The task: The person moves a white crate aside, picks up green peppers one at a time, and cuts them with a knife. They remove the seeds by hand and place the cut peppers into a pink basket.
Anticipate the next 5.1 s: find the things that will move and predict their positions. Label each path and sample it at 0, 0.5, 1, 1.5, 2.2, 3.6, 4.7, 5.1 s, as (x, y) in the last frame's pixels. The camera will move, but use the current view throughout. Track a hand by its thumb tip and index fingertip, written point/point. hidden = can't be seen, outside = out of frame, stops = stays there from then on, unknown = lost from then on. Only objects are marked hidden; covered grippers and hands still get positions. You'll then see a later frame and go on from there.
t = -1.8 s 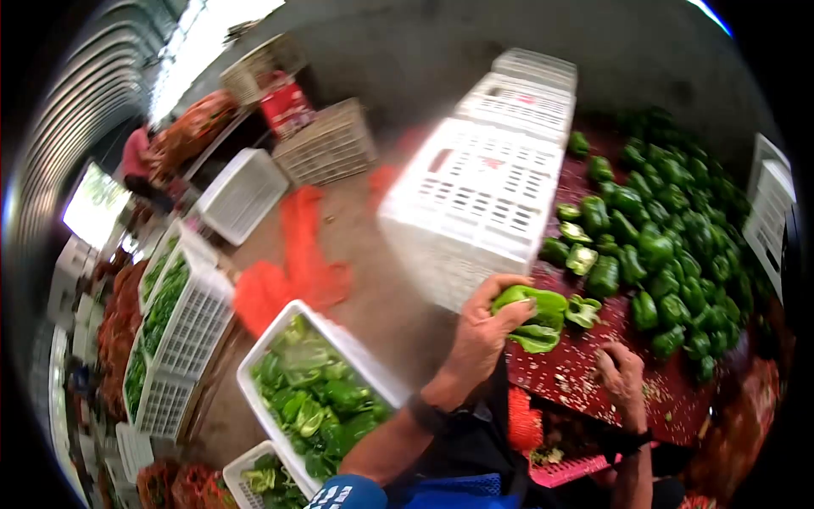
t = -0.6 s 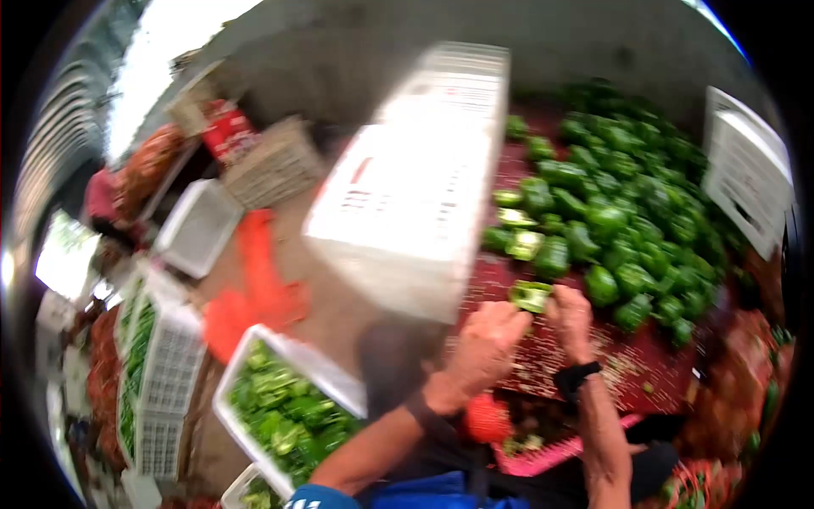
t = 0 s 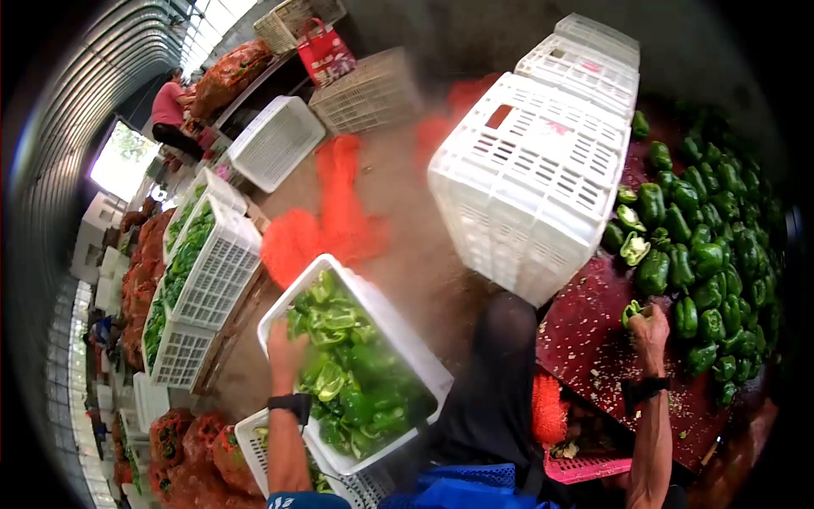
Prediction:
small green pepper half: (632, 313) (661, 386) (661, 394) (662, 402) (640, 418) (320, 298) hidden hidden
split green pepper: (653, 272) (653, 272) (653, 272) (653, 272) (653, 272) (653, 272) (640, 312) (624, 355)
left hand: (285, 336)/(278, 319) (626, 335)/(634, 347) (631, 379)/(630, 381) (624, 363)/(630, 356) (621, 365)/(622, 381) (352, 321)/(342, 301) (611, 349)/(608, 330) (623, 367)/(620, 355)
right hand: (632, 317)/(635, 312) (611, 377)/(622, 350) (601, 395)/(617, 377) (652, 397)/(648, 389) (614, 399)/(611, 394) (651, 389)/(649, 381) (647, 318)/(656, 308) (630, 382)/(643, 362)

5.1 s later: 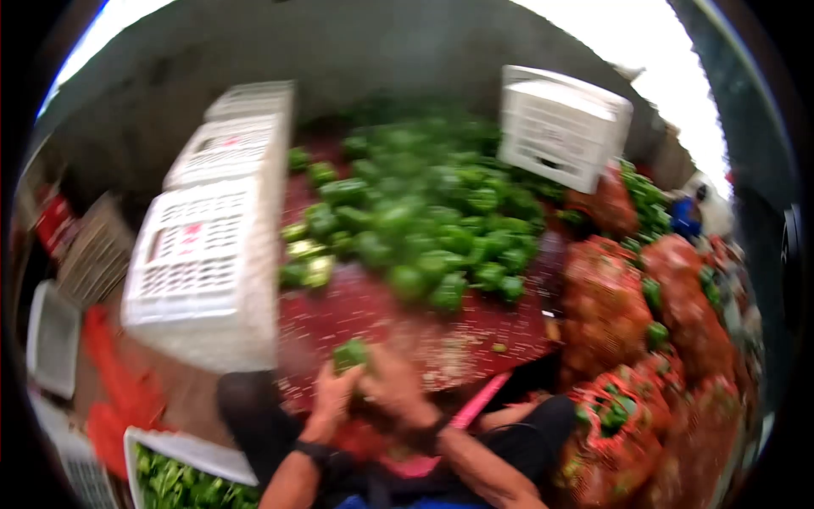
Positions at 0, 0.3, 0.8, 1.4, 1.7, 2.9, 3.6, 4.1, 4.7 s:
split green pepper: (350, 356) (367, 379) (353, 384) (354, 375) (364, 385) (338, 388) (378, 330) (353, 348) (145, 463)
long green pepper half: hidden (375, 359) (396, 344) (429, 321) stops
left hand: (358, 365)/(353, 357) (360, 379)/(368, 364) (342, 374)/(359, 358) (349, 371)/(354, 356) (364, 377)/(370, 367) (311, 352)/(319, 346) (315, 355)/(325, 351) (360, 373)/(356, 359) (154, 461)/(141, 452)
right hand: (364, 373)/(363, 350) (386, 374)/(382, 354) (420, 350)/(409, 338) (368, 396)/(363, 383) (353, 415)/(354, 398) (383, 416)/(399, 411) (384, 349)/(384, 328) (366, 364)/(360, 348) (429, 325)/(447, 324)

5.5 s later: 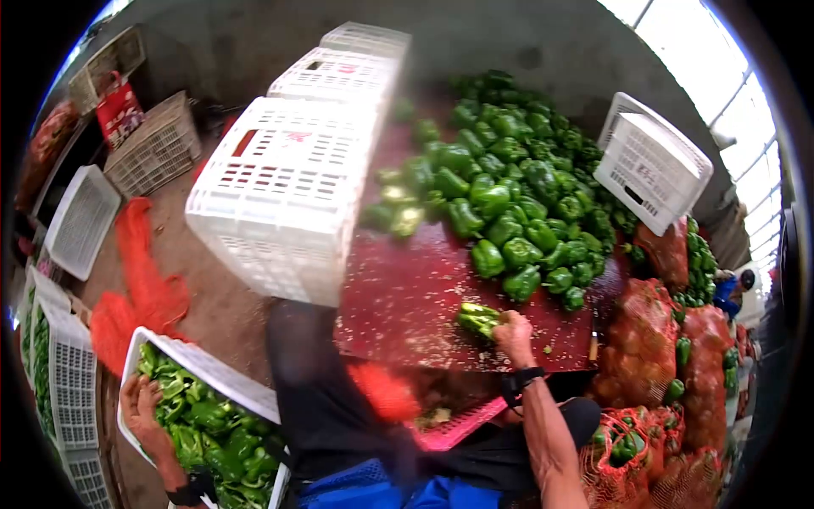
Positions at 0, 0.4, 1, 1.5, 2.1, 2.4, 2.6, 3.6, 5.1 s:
long green pepper half: (480, 321) (447, 334) (441, 323) (435, 328) (418, 318) (421, 316) (416, 317) (335, 298) (308, 279)
wooden-handled knife: (594, 335) (594, 335) (594, 335) (594, 335) (596, 320) (586, 340) (558, 340) (477, 297) (470, 335)
left hand: (142, 390)/(137, 376) (425, 324)/(405, 304) (442, 349)/(442, 324) (421, 320)/(426, 306) (412, 302)/(428, 297) (414, 301)/(431, 295) (408, 300)/(427, 293) (321, 284)/(346, 263) (290, 263)/(321, 239)
right hand: (498, 325)/(499, 319) (473, 331)/(474, 313) (453, 315)/(449, 303) (509, 317)/(504, 318) (588, 337)/(594, 337) (570, 353)/(576, 355) (542, 361)/(547, 361) (483, 319)/(487, 315) (490, 359)/(493, 353)

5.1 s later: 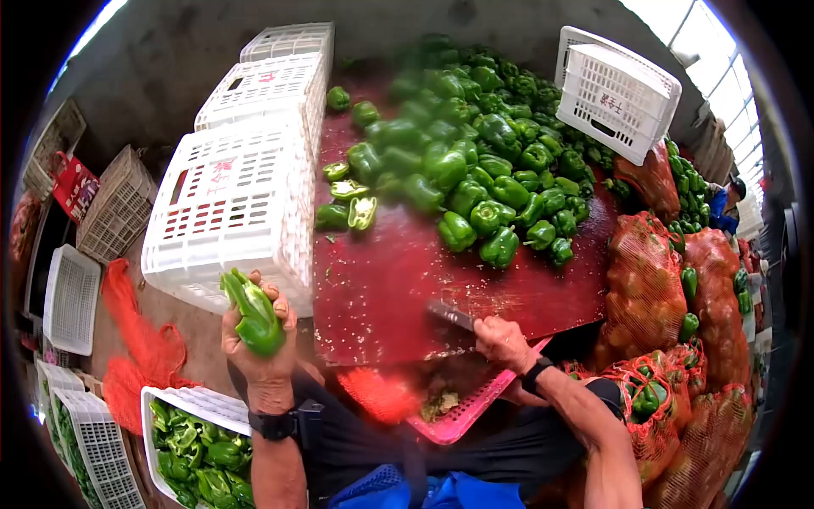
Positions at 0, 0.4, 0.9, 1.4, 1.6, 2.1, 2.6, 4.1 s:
long green pepper half: (254, 313) (264, 310) (252, 317) (276, 310) (278, 309) (208, 329) (178, 400) hidden
wooden-handled knife: (454, 317) (450, 346) (405, 306) (479, 390) (475, 366) (458, 289) (453, 290) hidden
left hand: (231, 303)/(255, 269) (243, 300)/(266, 269) (226, 307)/(249, 276) (253, 301)/(280, 269) (253, 304)/(277, 269) (200, 330)/(199, 295) (174, 404)/(164, 382) (268, 385)/(254, 357)
right hand: (481, 337)/(482, 331) (467, 370)/(460, 355) (431, 344)/(421, 327) (509, 403)/(507, 396) (519, 403)/(513, 398) (482, 314)/(480, 315) (476, 316)/(475, 306) (552, 260)/(557, 246)

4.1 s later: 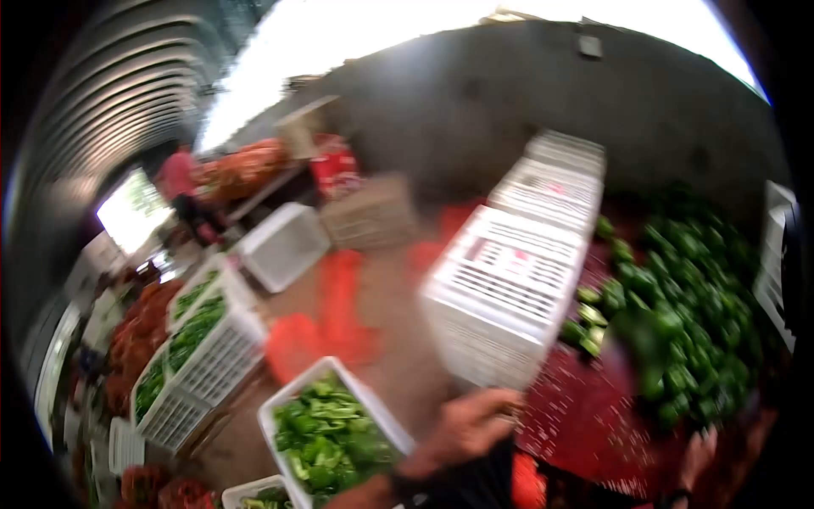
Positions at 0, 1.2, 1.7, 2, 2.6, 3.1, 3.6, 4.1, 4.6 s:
wooden-handled knife: hidden hidden (692, 435) (692, 435) (704, 428) (617, 452) (606, 449) (584, 452) (608, 460)
green bell pepper: hidden (624, 424) (585, 432) (586, 435) (585, 436) stops
left hand: (509, 422)/(514, 400) (581, 456)/(589, 445) (585, 437)/(586, 428) (584, 438)/(582, 417) (584, 438)/(583, 417) (583, 436)/(579, 419) (584, 436)/(582, 418) (582, 435)/(578, 421) (568, 436)/(571, 421)
right hand: (701, 435)/(710, 423) (627, 432)/(633, 423) (602, 435)/(611, 418) (674, 448)/(680, 454) (686, 440)/(683, 447) (605, 484)/(596, 493) (605, 475)/(593, 488) (568, 464)/(574, 466) (599, 478)/(603, 481)

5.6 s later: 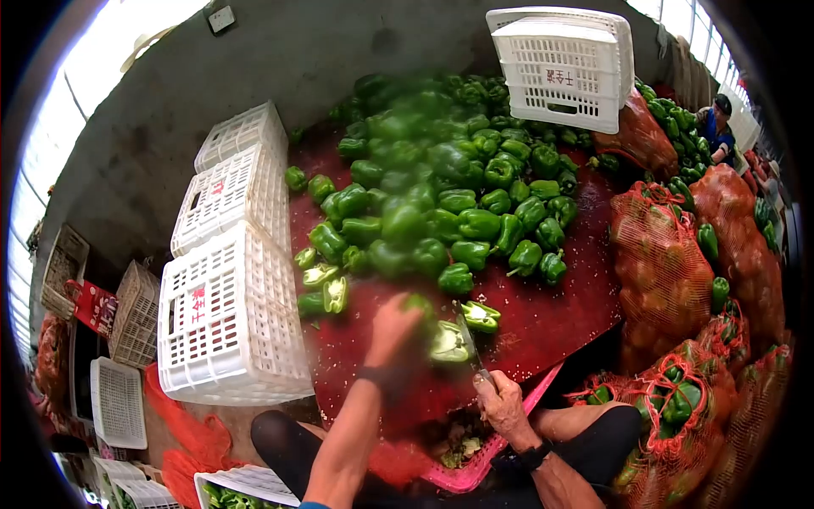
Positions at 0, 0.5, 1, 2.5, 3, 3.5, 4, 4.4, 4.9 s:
wooden-handled knife: (471, 346) (428, 396) (405, 388) (441, 314) (495, 274) (502, 270) (512, 304) (467, 378) (453, 384)
green bell pepper: (416, 309) (394, 363) (396, 365) (343, 307) hidden hidden hidden hidden hidden
green bell pepper: hidden hidden hidden hidden (420, 214) (422, 252) (428, 334) (418, 354) (422, 354)
green bell pepper: (455, 279) (455, 279) (455, 279) (455, 279) (455, 279) (455, 279) (466, 289) (496, 331) (496, 331)
left hand: (424, 306)/(407, 295) (394, 365)/(380, 362) (392, 370)/(381, 366) (337, 320)/(318, 297) (422, 235)/(408, 202) (432, 271)/(429, 230) (436, 336)/(410, 315) (413, 361)/(394, 342) (414, 358)/(398, 343)
right hand: (478, 381)/(481, 389) (442, 419)/(446, 427) (407, 395)/(409, 401) (463, 346)/(475, 350) (503, 318)/(510, 334) (506, 308)/(504, 326) (510, 321)/(508, 337) (482, 402)/(479, 397) (473, 405)/(471, 404)

